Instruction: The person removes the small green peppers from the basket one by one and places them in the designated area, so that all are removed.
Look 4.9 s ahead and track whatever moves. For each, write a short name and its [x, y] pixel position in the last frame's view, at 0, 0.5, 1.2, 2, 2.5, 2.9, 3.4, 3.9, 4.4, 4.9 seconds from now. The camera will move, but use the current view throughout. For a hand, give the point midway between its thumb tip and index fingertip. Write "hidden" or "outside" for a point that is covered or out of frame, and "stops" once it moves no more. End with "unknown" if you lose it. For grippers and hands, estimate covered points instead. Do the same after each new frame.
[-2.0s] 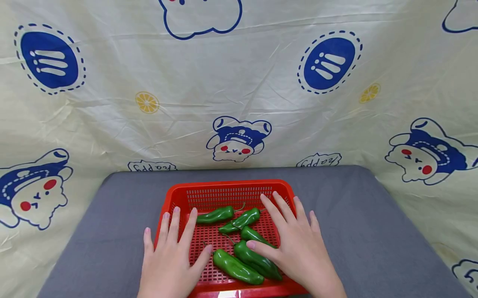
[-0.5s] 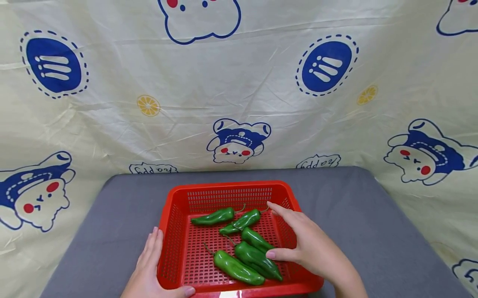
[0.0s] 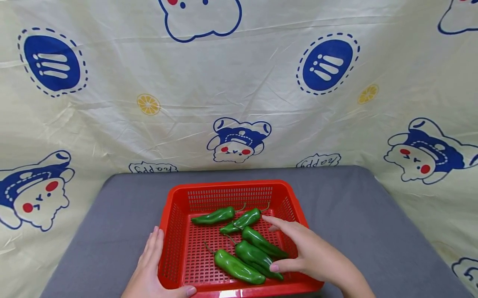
dark green pepper: [257, 259] [257, 259] [257, 259] [255, 259] [256, 262] [259, 257] [260, 251] [268, 234] [282, 220] [308, 217]
right hand: [273, 239] [268, 240] [262, 251] [258, 260] [257, 264] [257, 263] [255, 251] [262, 230] [280, 217] [304, 212]

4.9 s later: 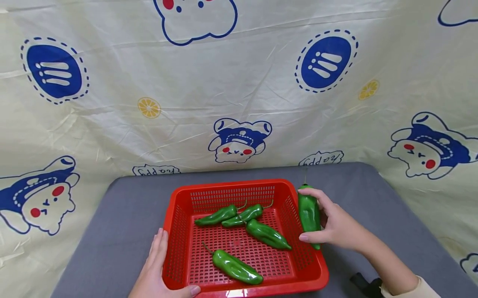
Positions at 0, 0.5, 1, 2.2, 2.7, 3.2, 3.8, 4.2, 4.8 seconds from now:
dark green pepper: [309, 215] [328, 216] [335, 221] [337, 231] [332, 230] stops
right hand: [306, 211] [327, 211] [332, 215] [335, 222] [335, 200] [289, 197] [251, 223] [238, 242] [233, 262]

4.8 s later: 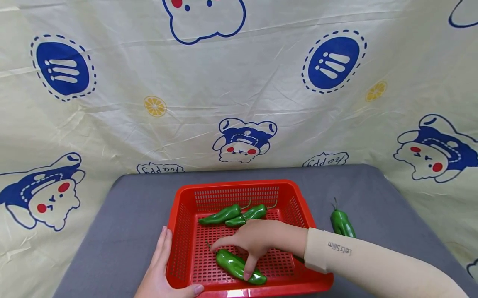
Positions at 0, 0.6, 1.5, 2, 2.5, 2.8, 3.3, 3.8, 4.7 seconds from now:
light green pepper: [240, 267] [239, 272] [243, 232] [261, 211] [288, 206] [308, 205] [326, 208] [329, 215] [326, 229]
right hand: [236, 262] [235, 272] [239, 229] [260, 202] [287, 197] [307, 196] [325, 196] [328, 203] [321, 219]

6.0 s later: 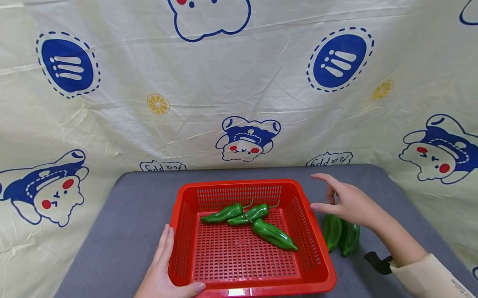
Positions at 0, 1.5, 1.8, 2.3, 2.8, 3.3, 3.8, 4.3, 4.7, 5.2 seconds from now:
tapered green pepper: [273, 234] [272, 236] [271, 239] [273, 243] [272, 245] [265, 235] [271, 215] [296, 208] [328, 207] [370, 222]
right hand: [317, 191] [271, 234] [271, 239] [271, 244] [270, 245] [263, 232] [270, 210] [296, 201] [330, 197] [370, 208]

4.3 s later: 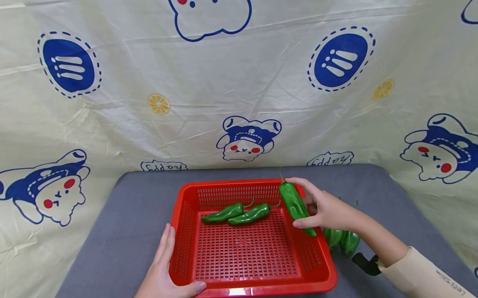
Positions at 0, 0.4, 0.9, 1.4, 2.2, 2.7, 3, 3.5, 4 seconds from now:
tapered green pepper: [297, 208] [328, 207] [373, 224] [384, 233] [380, 237] [376, 230] stops
right hand: [297, 200] [331, 196] [371, 208] [383, 221] [378, 226] [382, 216] [362, 199] [305, 182] [280, 189]

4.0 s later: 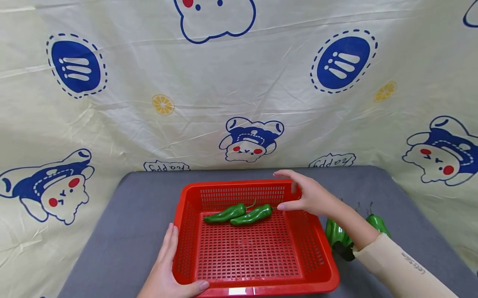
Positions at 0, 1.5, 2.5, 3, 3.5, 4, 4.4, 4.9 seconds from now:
slim green pepper: [252, 216] [253, 218] [253, 220] [261, 208] [274, 201] [295, 194] [321, 194] [343, 194]
right hand: [282, 190] [267, 220] [265, 220] [273, 209] [285, 203] [306, 196] [331, 195] [350, 194]

